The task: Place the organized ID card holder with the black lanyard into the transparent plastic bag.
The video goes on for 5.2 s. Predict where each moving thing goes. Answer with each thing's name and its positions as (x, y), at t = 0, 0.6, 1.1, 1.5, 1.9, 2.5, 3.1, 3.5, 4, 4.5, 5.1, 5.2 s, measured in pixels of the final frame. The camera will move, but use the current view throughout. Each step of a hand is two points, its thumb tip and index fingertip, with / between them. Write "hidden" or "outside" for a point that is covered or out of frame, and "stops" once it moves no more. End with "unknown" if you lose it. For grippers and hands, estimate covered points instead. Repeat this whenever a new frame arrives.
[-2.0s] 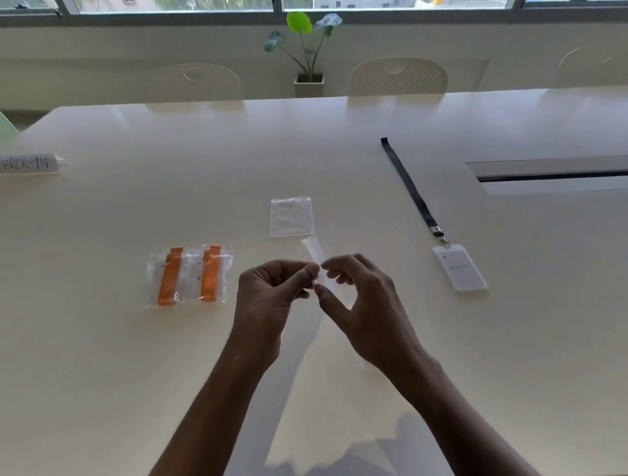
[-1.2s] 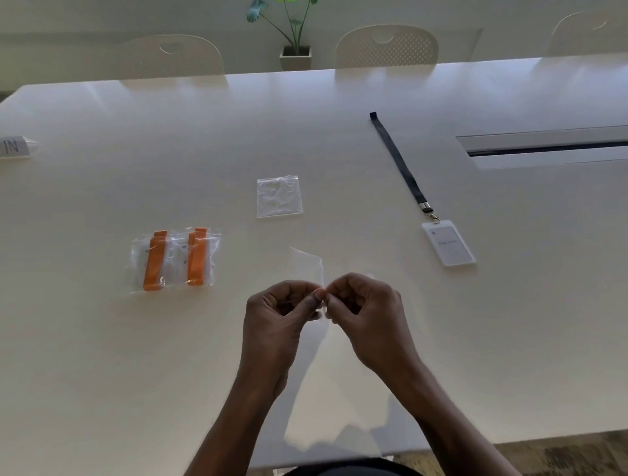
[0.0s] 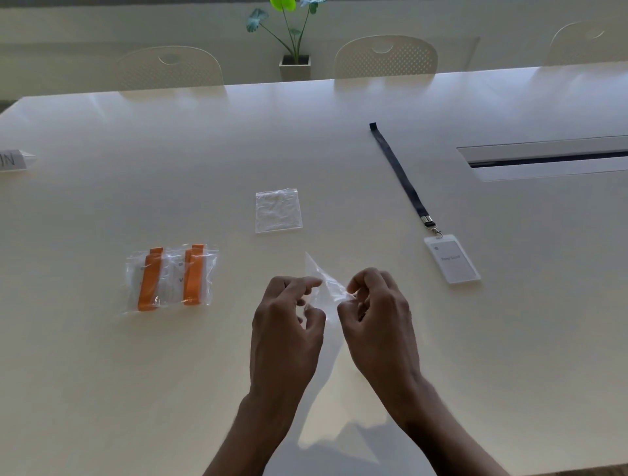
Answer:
transparent plastic zip bag: (324, 288) (325, 292) (294, 281) (303, 301) (307, 296) (305, 288) (301, 268) (311, 271) (318, 277) (322, 282) (314, 293) (315, 294)
ID card holder with black lanyard: hidden (364, 341) (364, 341) (374, 335) (369, 302) (362, 257) (342, 280) (343, 281) (341, 285) (336, 285) (323, 295) (324, 295)
left hand: (314, 304)/(318, 278) (316, 294)/(313, 283) (286, 286)/(293, 273) (296, 296)/(300, 286) (298, 284)/(299, 276) (303, 273)/(300, 269) (311, 280)/(311, 269) (325, 280)/(327, 269) (327, 285)/(333, 277) (315, 271)/(319, 267) (300, 269)/(308, 258) (304, 271)/(310, 263)
right hand: (348, 300)/(350, 293) (338, 288)/(352, 296) (363, 301)/(363, 278) (350, 313)/(357, 294) (361, 282)/(370, 278) (351, 269)/(367, 275) (334, 286)/(351, 292) (331, 286)/(351, 273) (337, 287)/(348, 292) (321, 298)/(319, 285) (338, 287)/(331, 285) (339, 287)/(332, 285)

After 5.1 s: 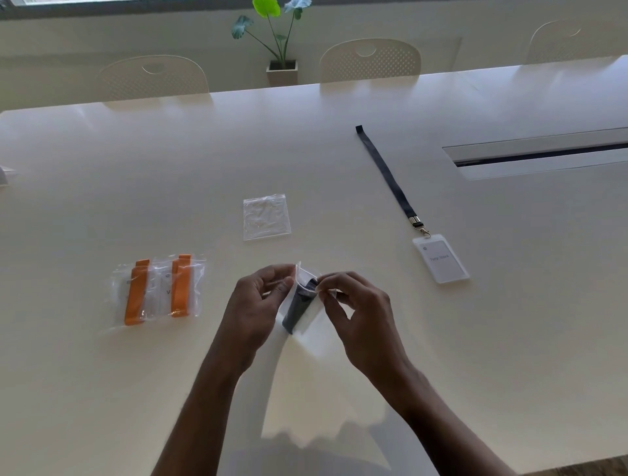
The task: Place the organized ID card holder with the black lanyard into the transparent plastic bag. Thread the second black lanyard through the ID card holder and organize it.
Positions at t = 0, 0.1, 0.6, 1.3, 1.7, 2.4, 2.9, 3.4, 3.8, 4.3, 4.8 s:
transparent plastic zip bag: (302, 300) (303, 301) (316, 293) (325, 303) (307, 305) (231, 314) (224, 282) (230, 283) (229, 282) (222, 282) (222, 282)
ID card holder with black lanyard: (301, 306) (302, 307) (316, 295) (326, 305) (306, 308) (226, 317) (220, 284) (226, 285) (222, 284) stops
left hand: (288, 276)/(296, 265) (291, 278)/(297, 270) (292, 277)/(293, 273) (296, 290)/(294, 287) (277, 286)/(276, 283) (182, 288)/(185, 286) (184, 250)/(185, 252) (184, 248)/(183, 247) (216, 266)/(204, 248) (328, 278)/(315, 251) (414, 255)/(404, 232)
right hand: (326, 293)/(319, 291) (327, 292)/(320, 291) (342, 281)/(340, 278) (352, 276)/(361, 261) (337, 276)/(332, 270) (248, 278)/(247, 282) (241, 254)/(241, 257) (239, 249)/(247, 247) (245, 260)/(243, 254) (345, 263)/(349, 244) (430, 257)/(453, 234)

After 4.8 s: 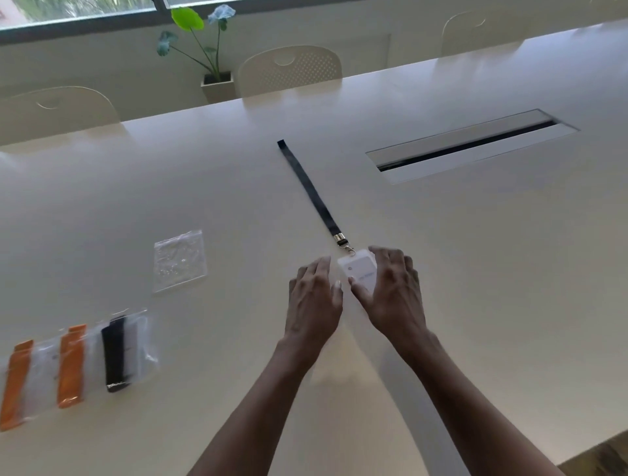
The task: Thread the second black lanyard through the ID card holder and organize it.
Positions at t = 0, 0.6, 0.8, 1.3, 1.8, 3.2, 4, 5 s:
ID card holder with black lanyard: (362, 272) (350, 282) (332, 286) (267, 315) (236, 321) (185, 299) (227, 338) (249, 349)
left hand: (336, 281)/(324, 255) (331, 270)/(318, 252) (320, 282)/(316, 275) (248, 318)/(255, 305) (200, 336)/(208, 309) (166, 312)/(173, 291) (198, 345)/(216, 317) (209, 358)/(224, 328)
right hand: (351, 280)/(372, 251) (333, 294)/(364, 260) (315, 301)/(346, 265) (293, 295)/(283, 260) (224, 325)/(206, 319) (179, 377)/(191, 387) (224, 282)/(210, 264) (269, 270)/(248, 265)

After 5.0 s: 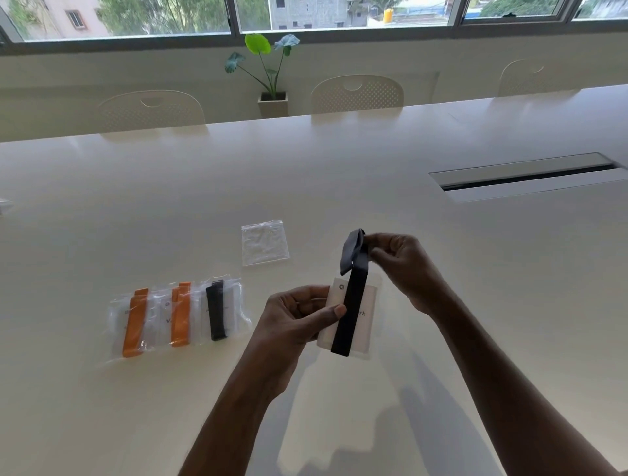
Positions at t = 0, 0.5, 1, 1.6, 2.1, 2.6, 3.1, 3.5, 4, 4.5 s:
ID card holder with black lanyard: (349, 315) (336, 296) (320, 280) (317, 276) (330, 290) (342, 305) (351, 333) (356, 344) (356, 356) (356, 356)
left hand: (340, 306)/(343, 289) (324, 294)/(327, 275) (311, 279)/(308, 266) (308, 275)/(305, 260) (320, 291)/(318, 276) (334, 303)/(332, 291) (349, 329)/(330, 297) (351, 334)/(335, 310) (313, 304)/(307, 285) (286, 255)/(276, 236)
right hand: (365, 254)/(352, 246) (334, 292)/(325, 285) (323, 315)/(309, 325) (325, 314)/(316, 338) (353, 295)/(326, 303) (346, 290)/(344, 282) (349, 310)/(350, 306) (351, 319)/(359, 293) (352, 286)/(355, 279) (287, 229)/(289, 221)

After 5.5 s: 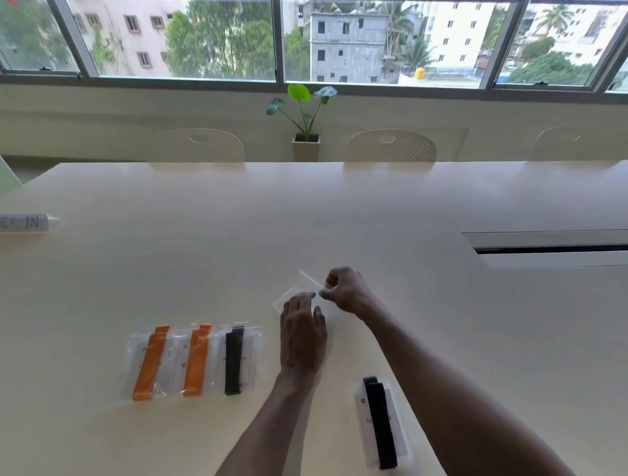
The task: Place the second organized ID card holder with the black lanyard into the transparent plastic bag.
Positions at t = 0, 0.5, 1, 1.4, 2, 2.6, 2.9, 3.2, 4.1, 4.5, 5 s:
transparent plastic zip bag: (300, 295) (322, 312) (325, 356) (325, 374) (339, 375) (346, 362) (346, 362) (344, 366) (352, 367) (361, 374) (361, 375)
left hand: (316, 307)/(311, 292) (329, 319)/(329, 321) (329, 364)/(328, 356) (345, 385)/(340, 392) (357, 387)/(352, 391) (347, 379)/(347, 387) (345, 381)/(347, 390) (345, 387)/(346, 392) (361, 384)/(359, 380) (364, 388)/(365, 359) (347, 384)/(345, 354)
right hand: (324, 293)/(328, 292) (329, 333)/(339, 330) (333, 378)/(337, 350) (334, 407)/(339, 397) (363, 394)/(354, 398) (356, 388)/(358, 396) (357, 393)/(358, 400) (357, 396)/(360, 404) (354, 396)/(365, 394) (369, 388)/(379, 378) (376, 384)/(389, 387)

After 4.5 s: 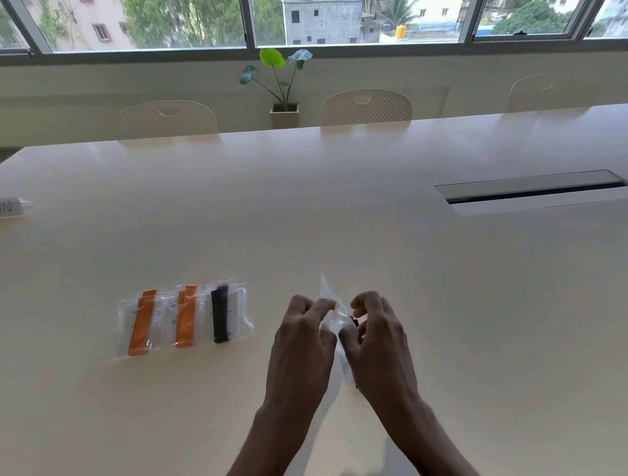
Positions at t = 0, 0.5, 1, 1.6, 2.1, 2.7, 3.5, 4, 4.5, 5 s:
ID card holder with black lanyard: (349, 368) (349, 368) (349, 368) (362, 305) (346, 293) (334, 291) (327, 295) (339, 308) (326, 302) (332, 311)
transparent plastic zip bag: (334, 308) (333, 309) (302, 306) (309, 314) (306, 296) (325, 288) (320, 299) (332, 315) (324, 307) (331, 313)
left hand: (336, 320)/(336, 295) (322, 318)/(318, 293) (297, 308)/(297, 294) (305, 305)/(307, 302) (310, 293)/(308, 291) (330, 305)/(330, 290) (310, 278)/(304, 271) (306, 288)/(309, 282) (305, 283)/(306, 279) (302, 294)/(302, 289)
right hand: (341, 320)/(350, 311) (347, 317)/(358, 316) (349, 328)/(355, 304) (367, 295)/(373, 289) (349, 309)/(367, 313) (337, 308)/(347, 318) (326, 311)/(325, 302) (350, 298)/(346, 297) (353, 300)/(352, 288) (358, 293)/(359, 297)

